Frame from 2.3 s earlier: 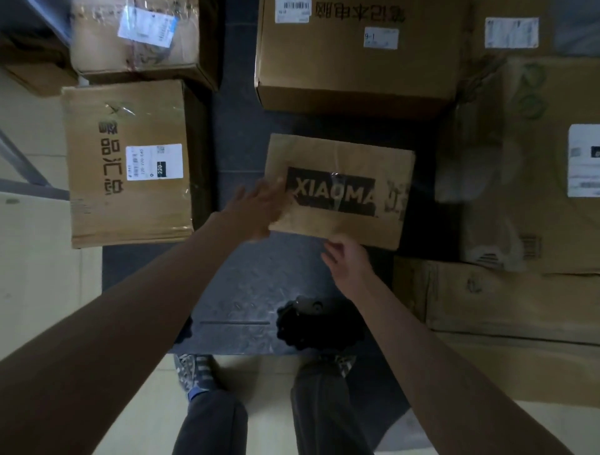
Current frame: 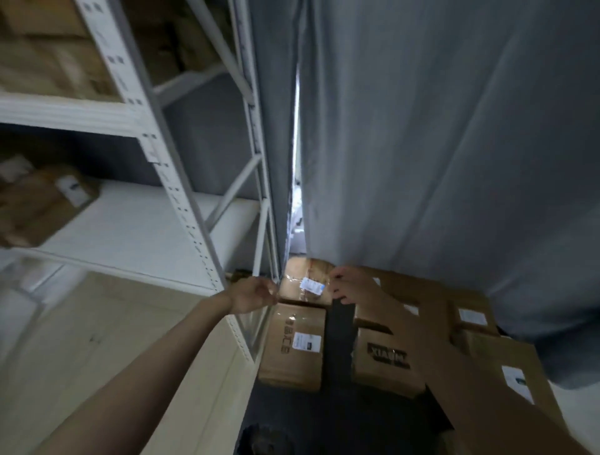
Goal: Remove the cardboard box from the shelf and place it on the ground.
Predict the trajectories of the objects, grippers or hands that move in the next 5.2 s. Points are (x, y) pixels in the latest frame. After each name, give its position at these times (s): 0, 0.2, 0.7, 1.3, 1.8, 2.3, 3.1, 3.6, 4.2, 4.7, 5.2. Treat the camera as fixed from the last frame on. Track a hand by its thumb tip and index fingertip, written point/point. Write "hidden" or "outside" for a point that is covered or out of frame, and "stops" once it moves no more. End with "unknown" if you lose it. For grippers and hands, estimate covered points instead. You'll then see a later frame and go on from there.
narrow cardboard box with orange stripe: (45, 206) (45, 206) (45, 206) (45, 206) (45, 206) (45, 206) (41, 202) (61, 209) (97, 273) (128, 359) (206, 419)
left hand: (271, 299)/(275, 293) (233, 288)/(235, 281) (33, 291)/(41, 275) outside outside outside (8, 200)/(7, 193) (33, 210)/(25, 189) (14, 246)/(38, 240) (22, 328)/(72, 323) (132, 377)/(163, 380)
right hand: (333, 287)/(330, 282) (296, 271)/(292, 266) (105, 256)/(98, 248) outside outside outside (9, 194)/(19, 194) (41, 210)/(42, 207) (53, 264)/(95, 274) (59, 382)/(98, 393) outside

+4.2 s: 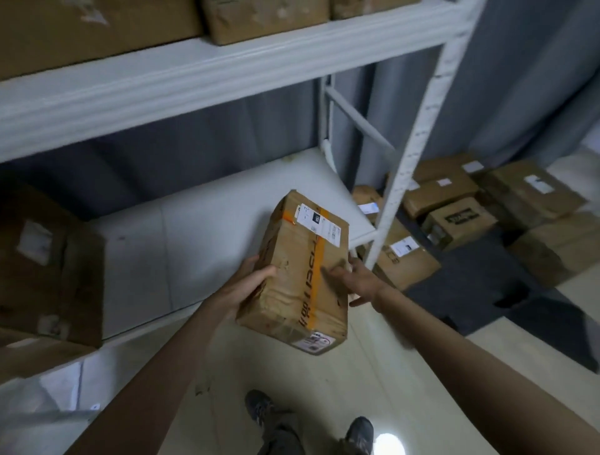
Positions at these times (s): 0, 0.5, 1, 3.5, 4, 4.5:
narrow cardboard box with orange stripe: (300, 272) (434, 297) (521, 285) (475, 255) stops
left hand: (281, 271)/(272, 260) (452, 292)/(431, 279) (556, 255)/(534, 259) (488, 254)/(483, 251) (497, 238)/(492, 238) (486, 184)/(476, 183)
right hand: (326, 264)/(345, 256) (494, 311)/(503, 304) (595, 298)/outside (509, 260)/(511, 256) (535, 238)/(535, 235) (532, 172)/(528, 171)

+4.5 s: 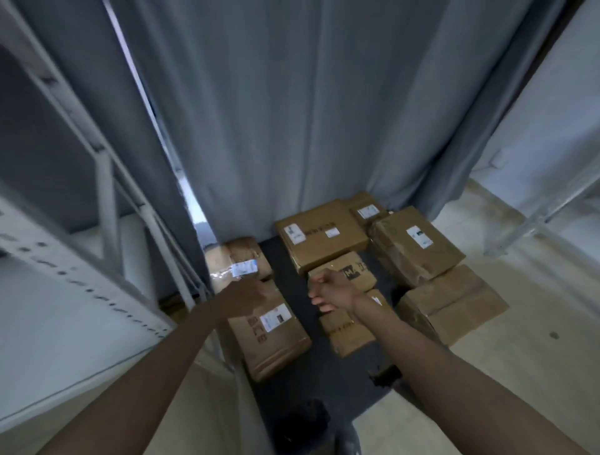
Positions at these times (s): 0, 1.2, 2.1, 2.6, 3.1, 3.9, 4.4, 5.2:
right hand: (310, 286)/(310, 282) outside outside outside outside outside outside outside

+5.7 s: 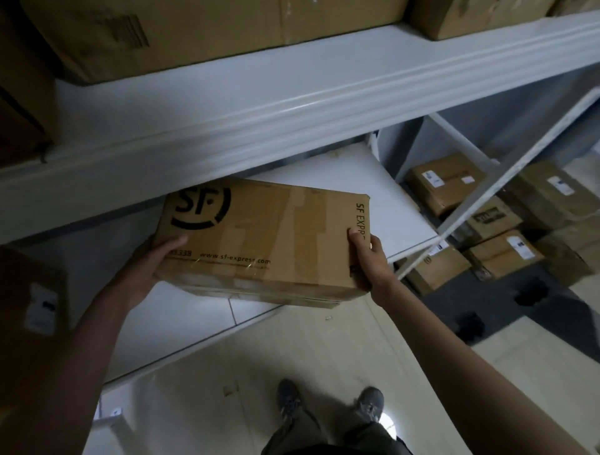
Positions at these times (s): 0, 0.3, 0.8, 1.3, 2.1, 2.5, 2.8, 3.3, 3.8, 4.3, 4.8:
SF Express cardboard box: (267, 242) (336, 262) (520, 345) outside outside outside (587, 314) (509, 305) (510, 311) (505, 306) (483, 300)
left hand: (188, 239)/(188, 226) (274, 259)/(267, 237) (480, 323)/(459, 297) outside/(580, 302) outside/(575, 251) outside/(582, 298) (588, 330)/(561, 319) (509, 339)/(482, 328) (507, 343)/(488, 345) (515, 350)/(481, 343) (487, 349)/(460, 330)
right hand: (352, 227)/(357, 235) (426, 267)/(431, 268) outside outside outside outside outside (548, 308)/(544, 294) (568, 321)/(559, 317) (557, 315)/(557, 314) (536, 320)/(533, 311)

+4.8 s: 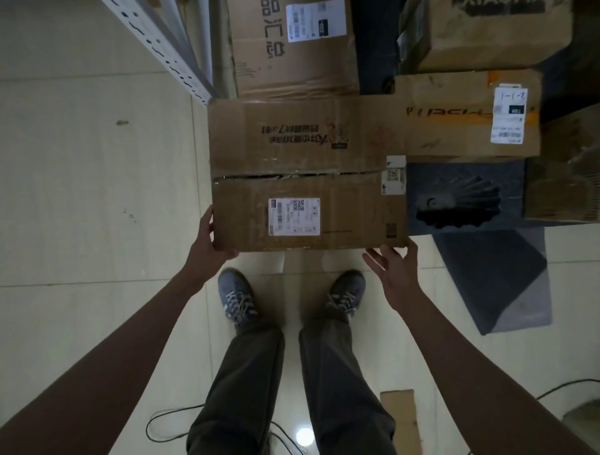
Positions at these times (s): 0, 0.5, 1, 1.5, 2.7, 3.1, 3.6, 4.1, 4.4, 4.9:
left hand: (239, 255)/(215, 207) (243, 258)/(209, 211) (123, 228)/(123, 147) unknown
right hand: (379, 249)/(395, 234) (396, 248)/(390, 240) (500, 211)/(458, 243) unknown

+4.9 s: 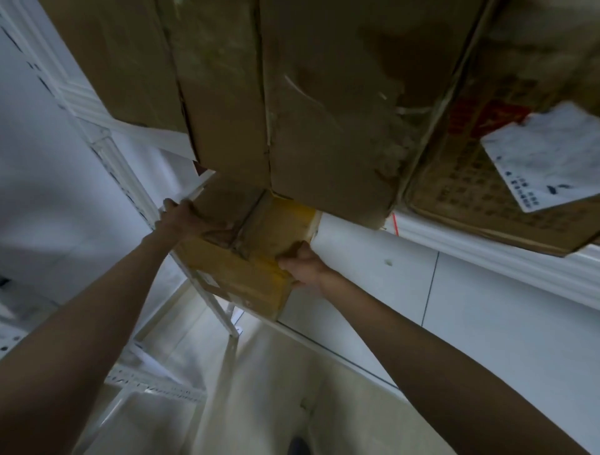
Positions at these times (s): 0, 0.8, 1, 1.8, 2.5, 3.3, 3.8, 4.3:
large cardboard box with yellow tape: (246, 246) (413, 303) (494, 338) (521, 345) (508, 375) outside outside outside
left hand: (233, 223)/(192, 205) (569, 362)/(510, 322) outside outside/(524, 384) (558, 351)/(550, 375) unknown
right hand: (275, 258)/(296, 242) (581, 396)/(550, 404) outside outside outside unknown

